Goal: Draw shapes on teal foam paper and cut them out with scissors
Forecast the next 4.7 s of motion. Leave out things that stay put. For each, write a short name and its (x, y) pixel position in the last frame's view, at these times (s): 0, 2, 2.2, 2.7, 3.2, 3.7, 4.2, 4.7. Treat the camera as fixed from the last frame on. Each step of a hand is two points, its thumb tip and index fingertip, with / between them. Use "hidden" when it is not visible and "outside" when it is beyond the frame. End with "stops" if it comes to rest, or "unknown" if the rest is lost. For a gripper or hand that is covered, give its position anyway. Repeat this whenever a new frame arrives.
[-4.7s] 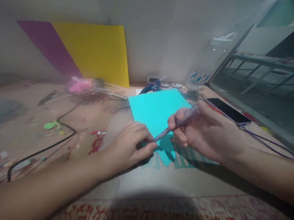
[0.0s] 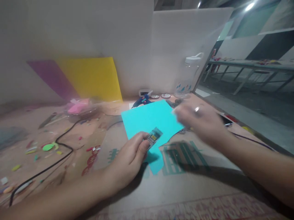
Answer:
pencil lead case: (153, 137) (151, 145) (150, 143) (145, 134) (146, 135) (144, 133) (122, 115) (137, 134)
small white lead case cap: (174, 112) (138, 162) stops
thin pencil lead: hidden hidden hidden hidden hidden (156, 132) (154, 135) (152, 138)
left hand: (148, 139)/(149, 146) (137, 153)/(146, 149) (141, 148)/(147, 144) (141, 138)/(140, 137) (142, 140)/(140, 138) (139, 136)/(137, 134) (131, 119)/(129, 117) (146, 143)/(143, 144)
right hand: (175, 109)/(186, 122) (157, 128)/(147, 136) (159, 124)/(147, 131) (158, 133)/(155, 128) (157, 134)/(160, 135) (163, 123)/(165, 127) (174, 107)/(177, 114) (158, 133)/(160, 137)

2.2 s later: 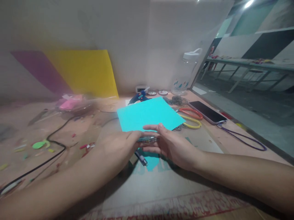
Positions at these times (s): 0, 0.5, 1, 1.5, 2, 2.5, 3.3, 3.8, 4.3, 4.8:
pencil lead case: (146, 140) (141, 131) (142, 132) (140, 130) (117, 111) (132, 131) (119, 115) (123, 118) (124, 119) (126, 122)
small white lead case cap: (133, 159) (133, 159) (133, 159) (133, 159) (133, 159) (133, 159) (133, 159) (132, 160) (137, 161) (140, 148)
thin pencil lead: hidden hidden hidden (152, 129) (150, 132) (148, 134) hidden hidden hidden hidden
left hand: (137, 145)/(143, 141) (137, 135)/(136, 134) (137, 137)/(136, 135) (135, 133)/(133, 131) (127, 115)/(125, 114) (141, 139)/(139, 141) (128, 116)/(127, 118) (130, 119)/(129, 120) (131, 120)/(129, 121) (133, 122)/(130, 127)
right hand: (155, 121)/(143, 128) (154, 130)/(151, 125) (153, 130)/(156, 132) (159, 120)/(161, 124) (171, 103)/(173, 110) (154, 130)/(156, 134) (155, 139)/(149, 145) (140, 155)/(131, 166) (133, 172)/(137, 163) (135, 158)/(128, 160)

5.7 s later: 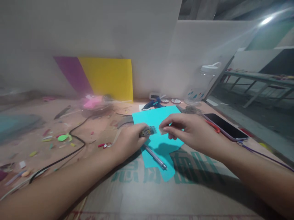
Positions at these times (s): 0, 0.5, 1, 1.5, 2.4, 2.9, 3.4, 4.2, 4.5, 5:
pencil lead case: (147, 131) (147, 132) (149, 137) (147, 129) (108, 111) hidden hidden (105, 118) stops
small white lead case cap: (163, 130) (165, 133) (159, 136) (155, 125) hidden hidden hidden (115, 113) stops
thin pencil lead: hidden hidden hidden hidden (162, 125) (163, 131) (166, 127) (160, 127) (161, 128) (153, 123)
left hand: (144, 135)/(147, 134) (143, 137)/(147, 135) (146, 137)/(144, 138) (152, 135)/(148, 137) (118, 109)/(115, 113) unknown
right hand: (164, 128)/(162, 131) (166, 132)/(159, 128) (161, 135)/(161, 137) (171, 113)/(172, 117) (167, 113)/(171, 119) (167, 115)/(173, 122) (169, 112)/(172, 118) (160, 129)/(162, 132) (160, 132)/(161, 135) (156, 136)/(157, 139)

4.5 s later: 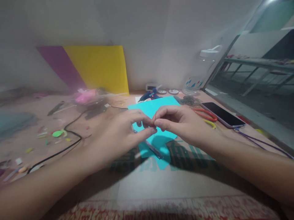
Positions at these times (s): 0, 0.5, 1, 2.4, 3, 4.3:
gray mechanical pencil: (151, 147) (151, 147) (151, 147) (153, 132) (155, 132) (157, 134)
thin pencil lead: (155, 119) (147, 114) (149, 114) hidden (182, 75) (161, 96)
left hand: (153, 129)/(150, 130) (148, 112)/(144, 118) (150, 116)/(145, 123) (154, 124)/(156, 128) (158, 129)/(161, 136) (159, 136)/(161, 143)
right hand: (153, 123)/(155, 126) (150, 128)/(152, 130) (149, 128)/(152, 132) (156, 109)/(158, 113) (166, 104)/(170, 109) (156, 117)/(162, 121)

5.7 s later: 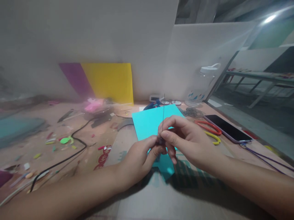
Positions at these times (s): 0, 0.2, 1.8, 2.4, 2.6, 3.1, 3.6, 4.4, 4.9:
thin pencil lead: (164, 114) (163, 116) (163, 119) (164, 118) (165, 119) (159, 117) (160, 116) (164, 120) (162, 121)
left hand: (161, 147)/(163, 155) (161, 146)/(163, 155) (161, 143)/(163, 150) (161, 144)/(163, 149) (162, 144)/(163, 149) (160, 140)/(162, 146) (159, 140)/(161, 148) stops
right hand: (158, 131)/(164, 136) (157, 130)/(161, 132) unknown

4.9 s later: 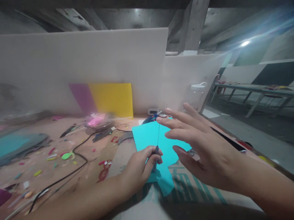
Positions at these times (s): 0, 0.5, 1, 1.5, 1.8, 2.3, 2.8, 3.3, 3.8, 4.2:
gray mechanical pencil: (156, 156) (155, 156) (155, 157) (155, 157) (155, 156) (155, 157) (155, 157) (155, 158) (153, 158) (160, 152)
thin pencil lead: (158, 134) (158, 138) (158, 141) (158, 143) hidden hidden hidden hidden hidden hidden
left hand: (158, 154)/(160, 162) (158, 155)/(159, 161) (157, 154)/(159, 161) (157, 155)/(159, 161) (157, 154)/(159, 162) (157, 155)/(160, 160) (157, 155)/(160, 159) (157, 156)/(159, 162) (157, 146)/(157, 145) (151, 139)/(152, 143)
right hand: (179, 145)/(165, 142) (176, 146)/(163, 144) (172, 146)/(162, 146) (171, 149)/(157, 144) (172, 147)/(159, 146) (168, 149)/(157, 150) (168, 149)/(157, 152) (170, 148)/(160, 151) (169, 145)/(158, 144) (158, 163)/(149, 155)

